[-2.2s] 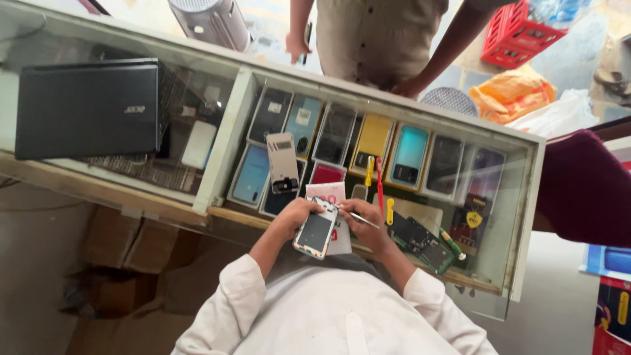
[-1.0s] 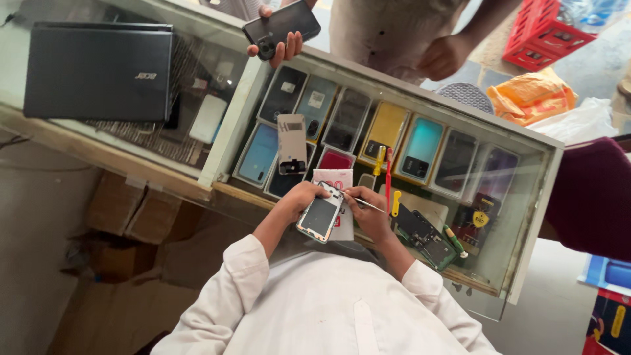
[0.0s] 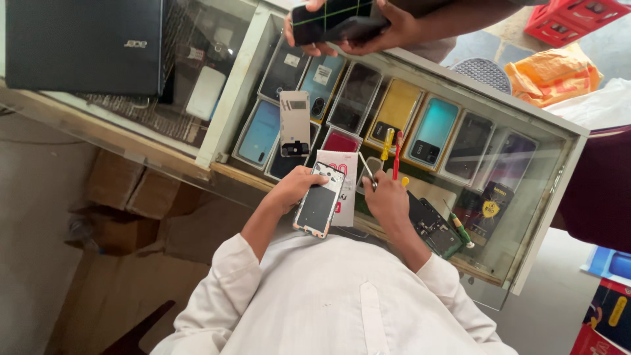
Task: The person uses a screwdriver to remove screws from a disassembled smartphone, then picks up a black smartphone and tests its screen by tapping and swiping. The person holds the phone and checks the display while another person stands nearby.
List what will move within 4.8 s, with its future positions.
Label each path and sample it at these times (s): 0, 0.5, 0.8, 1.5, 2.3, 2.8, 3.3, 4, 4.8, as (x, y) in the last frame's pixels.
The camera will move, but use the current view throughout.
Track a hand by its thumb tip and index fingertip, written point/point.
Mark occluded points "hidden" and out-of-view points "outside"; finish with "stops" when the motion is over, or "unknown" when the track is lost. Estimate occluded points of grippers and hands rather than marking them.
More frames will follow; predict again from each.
disassembled smartphone frame: (319, 200) (311, 206) (301, 201) (275, 195) (263, 194) (268, 198) (262, 204) (296, 211) (373, 257)
metal tweezers: (367, 170) (353, 156) stops
left hand: (326, 179)/(329, 188) (324, 183)/(326, 192) (315, 181)/(311, 191) (292, 178)/(290, 186) (283, 181)/(285, 188) (287, 180)/(286, 188) (284, 185)/(283, 193) (317, 187)/(318, 197) (395, 230)/(394, 237)
right hand: (364, 178)/(374, 184) (341, 177)/(338, 179) (327, 169)/(334, 182) (313, 166)/(309, 174) (313, 180)/(309, 184) (315, 178)/(318, 188) (301, 177)/(301, 177) (344, 178)/(341, 179) (412, 214)/(408, 215)

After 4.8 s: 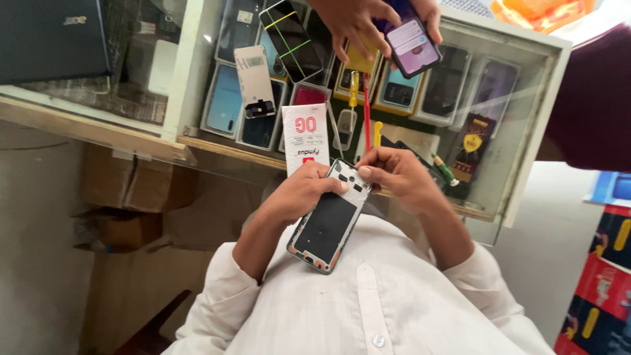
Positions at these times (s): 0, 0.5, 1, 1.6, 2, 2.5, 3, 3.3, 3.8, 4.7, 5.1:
disassembled smartphone frame: (329, 216) (212, 166) (163, 130) (178, 142) (187, 151) (195, 148) (244, 137) (245, 131) (252, 127) (253, 136) (255, 135)
metal tweezers: (334, 128) (334, 128) (334, 128) (334, 128) (327, 122) (350, 148) (353, 168) (334, 172) (330, 186) hidden hidden
yellow-handled screwdriver: (354, 92) (354, 92) (354, 92) (354, 92) (354, 92) (354, 92) (354, 92) (354, 92) (354, 92) (346, 82) (338, 94)
left hand: (344, 187)/(345, 193) (224, 133)/(224, 142) (171, 92)/(183, 102) (170, 110)/(185, 116) (181, 123)/(194, 125) (183, 119)/(195, 121) (233, 115)/(240, 121) (240, 110)/(243, 121) (249, 108)/(251, 116) (252, 118)/(254, 123) (253, 117)/(255, 121)
right hand: (360, 169)/(358, 171) (253, 107)/(261, 121) (258, 114)/(258, 123) (280, 114)/(285, 114) (283, 116)/(289, 113) (295, 117)/(301, 107) (277, 129)/(284, 134) (270, 138)/(273, 131) (272, 143)/(279, 142) (302, 87)/(316, 71) (318, 94)/(325, 76)

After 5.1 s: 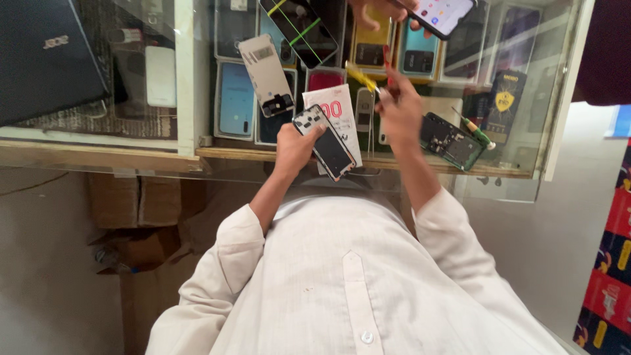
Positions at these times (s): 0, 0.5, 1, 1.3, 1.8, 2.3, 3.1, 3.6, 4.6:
disassembled smartphone frame: (324, 143) (322, 143) (320, 146) (314, 149) (311, 151) (308, 153) (297, 143) (299, 145) (295, 150)
yellow-handled screwdriver: (365, 81) (399, 144) (386, 156) (378, 159) (378, 152) (384, 69) (368, 44) (373, 45) (369, 164)
left hand: (323, 127)/(320, 129) (320, 127)/(318, 130) (318, 129)/(315, 131) (314, 136)/(309, 134) (310, 138)/(304, 138) (307, 142)/(302, 143) (297, 130)/(295, 134) (297, 133)/(295, 135) (293, 137)/(291, 137)
right hand: (381, 93)/(385, 74) (376, 155)/(381, 145) (370, 148)/(365, 142) (365, 145)/(356, 136) (364, 146)/(366, 129) (383, 64)/(393, 62) (363, 49)/(372, 39) (362, 47)/(378, 36) (364, 153)/(348, 154)

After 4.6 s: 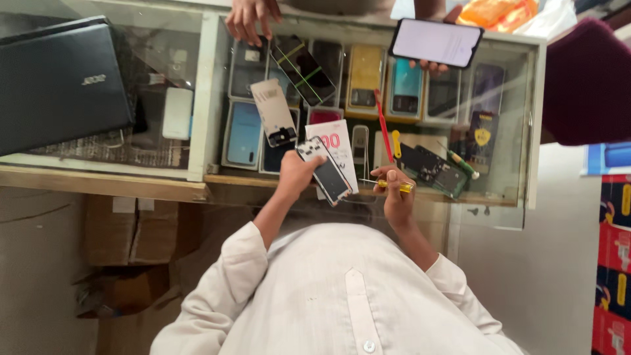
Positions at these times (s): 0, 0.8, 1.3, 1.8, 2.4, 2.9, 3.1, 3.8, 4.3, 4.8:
disassembled smartphone frame: (324, 171) (331, 158) (331, 156) (335, 151) (336, 151) (337, 149) (338, 148) stops
yellow-handled screwdriver: (392, 184) (379, 200) (386, 197) (384, 197) (386, 198) (382, 198) (383, 198) (388, 194) stops
left hand: (324, 159)/(321, 160) (333, 149)/(327, 147) (334, 148)/(330, 146) (338, 142)/(334, 141) (338, 142)/(332, 138) (341, 140)/(335, 140) (342, 140)/(337, 140) (345, 139)/(339, 138) stops
right hand: (392, 170)/(376, 173) (368, 190)/(368, 183) (376, 188)/(379, 180) (374, 189)/(375, 182) (375, 188)/(378, 181) (372, 189)/(375, 183) (373, 189)/(376, 183) (377, 184)/(383, 181) stops

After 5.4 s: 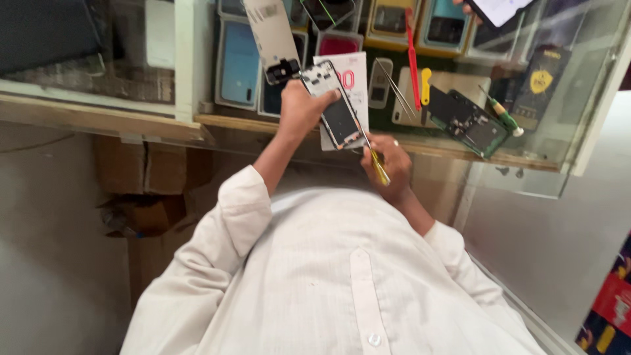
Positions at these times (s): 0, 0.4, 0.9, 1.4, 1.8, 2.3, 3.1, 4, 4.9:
disassembled smartphone frame: (331, 105) (330, 114) (326, 143) (287, 149) (209, 126) (195, 110) (205, 109) stops
yellow-handled screwdriver: (378, 166) (398, 161) (373, 150) (320, 149) (248, 131) (252, 136) (266, 141) stops
white packet with red OG lettering: (348, 93) (348, 93) (329, 114) (279, 120) (233, 102) (249, 93) stops
left hand: (337, 93)/(330, 86) (334, 103)/(324, 105) (327, 133)/(323, 132) (285, 140)/(283, 138) (200, 114)/(201, 119) (191, 100)/(186, 100) (202, 98)/(196, 98) stops
right hand: (367, 150)/(375, 149) (382, 146)/(385, 139) (355, 139)/(358, 134) (300, 142)/(301, 137) (223, 128)/(223, 118) (237, 129)/(233, 119) (254, 135)/(246, 126) stops

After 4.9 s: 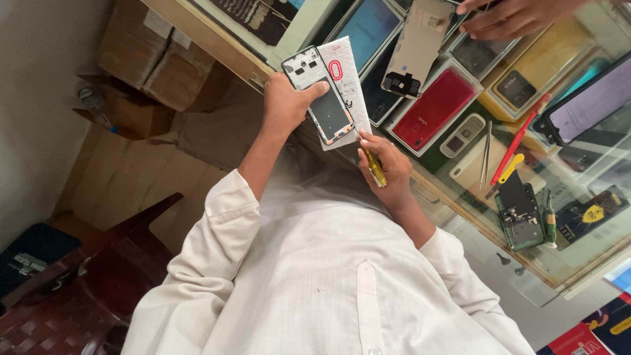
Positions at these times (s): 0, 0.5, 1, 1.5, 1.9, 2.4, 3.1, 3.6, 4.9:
yellow-handled screwdriver: (374, 166) (374, 169) (369, 168) (371, 164) (370, 161) (368, 171) (363, 160) (355, 156) (340, 131)
left hand: (325, 86)/(318, 80) (326, 88)/(320, 84) (324, 87)/(318, 84) (325, 86)/(318, 81) (325, 89)/(319, 88) (322, 92)/(314, 86) (324, 92)/(317, 90) (322, 93)/(312, 87) (317, 98)/(307, 99)
right hand: (360, 150)/(364, 142) (359, 154)/(364, 146) (357, 152)/(362, 144) (358, 149)/(362, 140) (358, 152)/(362, 142) (355, 153)/(360, 146) (350, 146)/(355, 138) (342, 137)/(345, 129) (330, 126)/(330, 107)

